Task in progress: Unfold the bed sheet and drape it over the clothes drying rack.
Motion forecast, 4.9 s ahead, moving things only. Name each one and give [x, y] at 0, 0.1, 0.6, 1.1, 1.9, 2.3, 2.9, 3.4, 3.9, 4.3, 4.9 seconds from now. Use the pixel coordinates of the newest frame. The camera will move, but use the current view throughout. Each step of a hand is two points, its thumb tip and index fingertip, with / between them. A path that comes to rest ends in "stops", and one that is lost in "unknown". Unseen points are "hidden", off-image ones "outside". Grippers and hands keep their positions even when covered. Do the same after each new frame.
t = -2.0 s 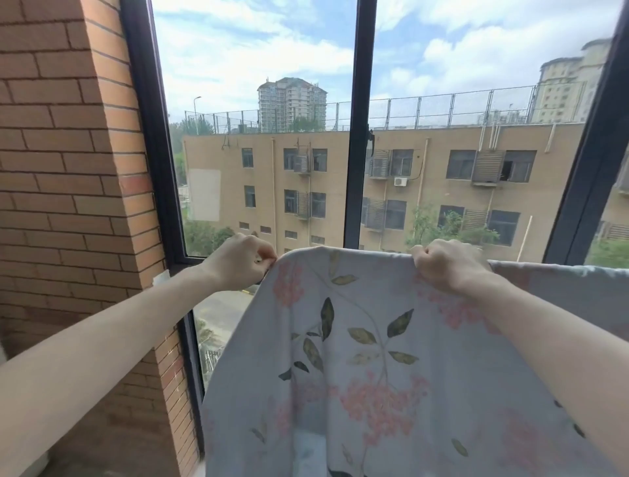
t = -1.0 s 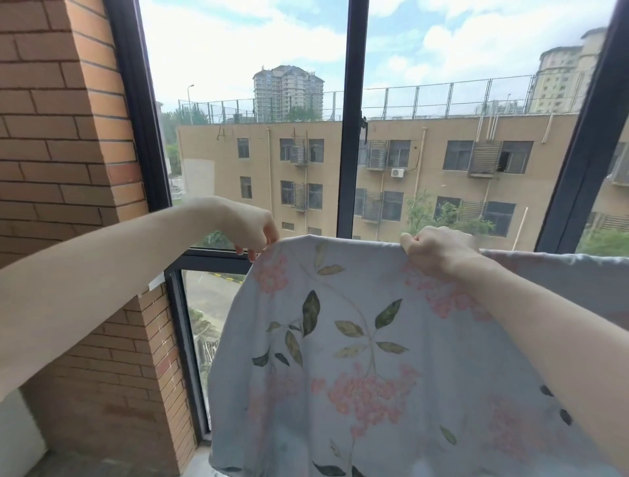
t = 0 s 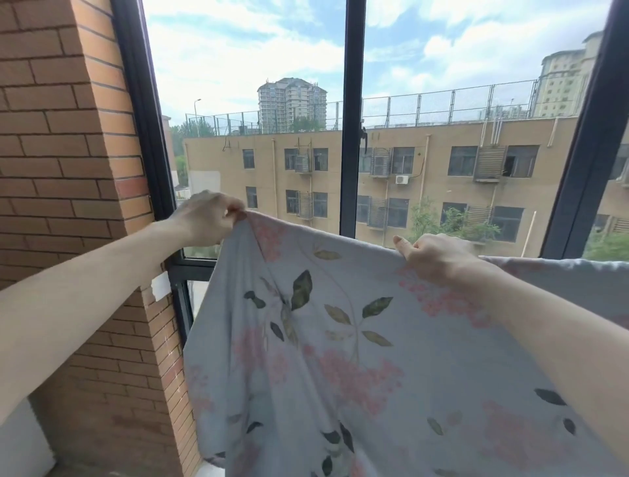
pale blue floral bed sheet: [398, 359] [393, 353] [411, 342] [397, 347] [405, 324] [394, 348] [402, 359] [397, 368] [369, 346] [392, 356] [403, 375]
left hand: [234, 212]/[239, 224] [238, 183]/[249, 192] [294, 181]/[294, 182] [326, 241]/[319, 243] [344, 238]/[326, 260] [340, 241]/[327, 261] [335, 232]/[320, 255] [247, 285]/[245, 296] [232, 148]/[241, 146] [279, 227]/[268, 230] [291, 224]/[296, 246]
right hand: [397, 234]/[417, 265] [396, 234]/[418, 266] [416, 247]/[421, 262] [423, 252]/[430, 268] [424, 177]/[420, 186] [411, 265]/[418, 267] [360, 234]/[387, 265] [355, 237]/[376, 269] [352, 233]/[375, 264] [360, 237]/[372, 262] [359, 235]/[377, 262]

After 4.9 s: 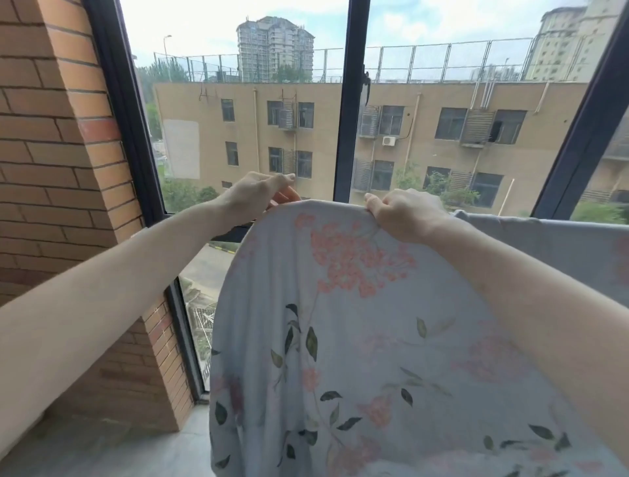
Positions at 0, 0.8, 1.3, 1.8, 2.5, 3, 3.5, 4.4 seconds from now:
pale blue floral bed sheet: [408, 339] [484, 375] [490, 378] [494, 400] outside outside outside outside
left hand: [294, 179]/[299, 205] [309, 216]/[294, 224] [309, 217]/[287, 227] [315, 223]/[290, 230] [359, 314]/[324, 337] [380, 403]/[325, 430] [291, 420]/[270, 445] [251, 413]/[275, 419]
right hand: [369, 194]/[384, 225] [507, 239]/[487, 257] [513, 222]/[497, 225] [537, 230]/[524, 234] outside outside [458, 460]/[468, 422] [240, 394]/[283, 411]

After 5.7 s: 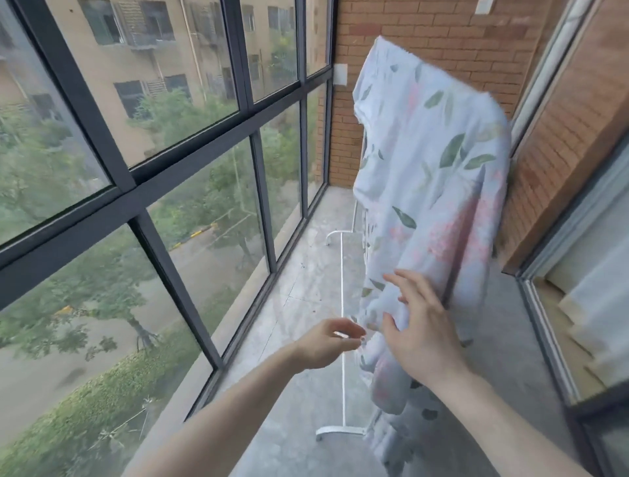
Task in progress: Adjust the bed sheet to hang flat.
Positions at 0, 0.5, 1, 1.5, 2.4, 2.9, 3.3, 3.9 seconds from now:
pale blue floral bed sheet: [428, 221] [414, 227] [430, 214] [419, 199] [459, 235] [452, 263] [439, 293] [495, 241]
left hand: [358, 340]/[365, 335] [329, 289]/[334, 285] [346, 262]/[347, 257] [356, 261]/[357, 257] [369, 278]/[358, 281] [362, 293]/[352, 289] [360, 306]/[351, 306] [340, 290]/[346, 290]
right hand: [389, 313]/[384, 275] [357, 312]/[389, 292] [355, 317]/[382, 339] [359, 297]/[371, 319] [371, 348]/[364, 345] [371, 364]/[356, 367] [364, 386]/[351, 388] [342, 350]/[348, 362]

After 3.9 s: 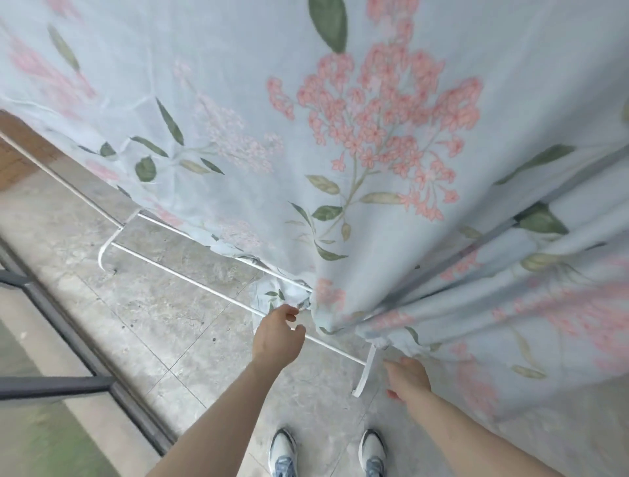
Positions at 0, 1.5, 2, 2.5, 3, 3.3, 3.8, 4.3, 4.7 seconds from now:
pale blue floral bed sheet: [344, 172] [344, 172] [344, 172] [93, 6] [97, 10] [71, 13] [46, 32] outside outside
left hand: [299, 326]/[298, 313] [40, 166]/[31, 160] outside outside outside outside outside outside outside
right hand: [383, 362]/[391, 358] [152, 202]/[181, 211] [98, 149]/[128, 184] [107, 140]/[135, 174] [123, 156]/[141, 178] [3, 98]/[27, 109] outside outside outside

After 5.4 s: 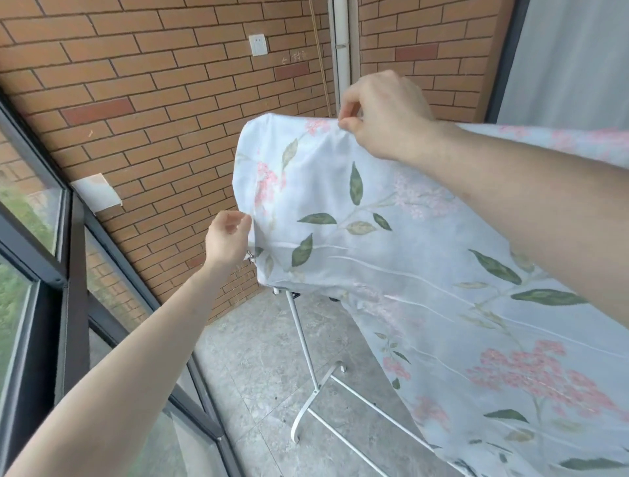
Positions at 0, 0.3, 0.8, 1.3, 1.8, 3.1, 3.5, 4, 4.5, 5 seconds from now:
pale blue floral bed sheet: [447, 280] [456, 277] [457, 269] [430, 250] [420, 241] [432, 260] [424, 257] [435, 269] [437, 257] [443, 263]
left hand: [245, 213]/[244, 217] [292, 280]/[290, 283] [297, 276]/[296, 284] [294, 293]/[296, 301] [292, 303]/[288, 308] [202, 109]/[205, 111] [189, 151]/[191, 150] [231, 193]/[236, 190] [293, 280]/[293, 282] [291, 289]/[288, 295]
right hand: [345, 117]/[346, 120] [351, 138]/[344, 136] [383, 332]/[383, 343] [392, 330]/[391, 335] [388, 338]/[389, 351] [363, 92]/[374, 99] [308, 88]/[321, 95] [332, 131]/[339, 115] [338, 285]/[337, 278] [409, 334]/[403, 348]

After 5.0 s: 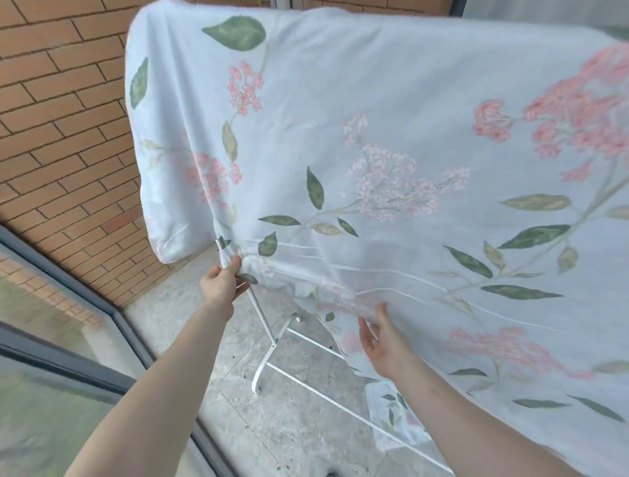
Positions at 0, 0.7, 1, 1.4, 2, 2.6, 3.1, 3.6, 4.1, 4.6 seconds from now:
pale blue floral bed sheet: [408, 216] [369, 220] [361, 239] [370, 255] [368, 262] [388, 233] [388, 233] [430, 244] [435, 249] [415, 239]
left hand: [239, 258]/[236, 266] [255, 302]/[253, 313] [264, 309]/[262, 318] [286, 312]/[285, 322] [298, 326]/[297, 337] [262, 298]/[246, 290] [195, 148]/[175, 118] [156, 55]/[144, 18] [153, 14]/[148, 11] outside
right hand: [376, 297]/[368, 310] [368, 336]/[367, 352] [367, 339]/[366, 351] [380, 347]/[381, 365] [388, 360]/[385, 379] [380, 382]/[387, 370] [339, 258]/[333, 228] [386, 75]/[368, 35] [392, 23]/[383, 22] outside/[390, 25]

